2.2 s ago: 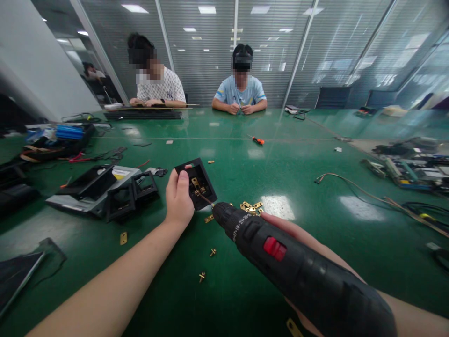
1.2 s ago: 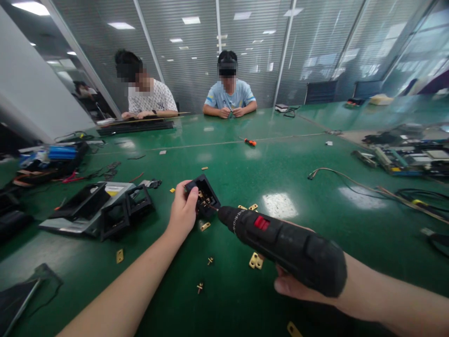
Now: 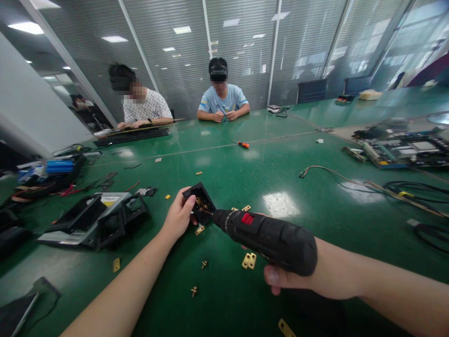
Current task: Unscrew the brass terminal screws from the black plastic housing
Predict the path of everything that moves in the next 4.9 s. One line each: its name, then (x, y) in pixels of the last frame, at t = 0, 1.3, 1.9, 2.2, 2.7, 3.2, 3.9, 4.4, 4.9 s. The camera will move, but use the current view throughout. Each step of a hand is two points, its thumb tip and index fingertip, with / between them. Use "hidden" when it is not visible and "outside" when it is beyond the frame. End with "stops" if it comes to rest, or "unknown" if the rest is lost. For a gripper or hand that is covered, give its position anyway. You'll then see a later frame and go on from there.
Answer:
black cordless drill: (267, 237) hidden (260, 248) (258, 248) (260, 249) (260, 248) (257, 252) stops

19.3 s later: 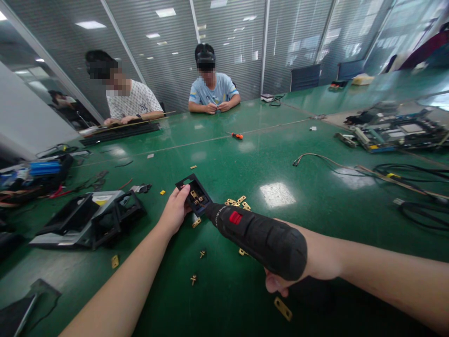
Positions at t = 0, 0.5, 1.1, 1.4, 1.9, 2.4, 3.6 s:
black cordless drill: (256, 236) (257, 235) (255, 238) (263, 219) (267, 219) stops
right hand: (276, 319)/(258, 279) (277, 317)/(257, 284) (267, 307)/(244, 252) (268, 262)/(255, 250) (273, 253)/(250, 236) (275, 258)/(246, 231) (272, 256)/(261, 246)

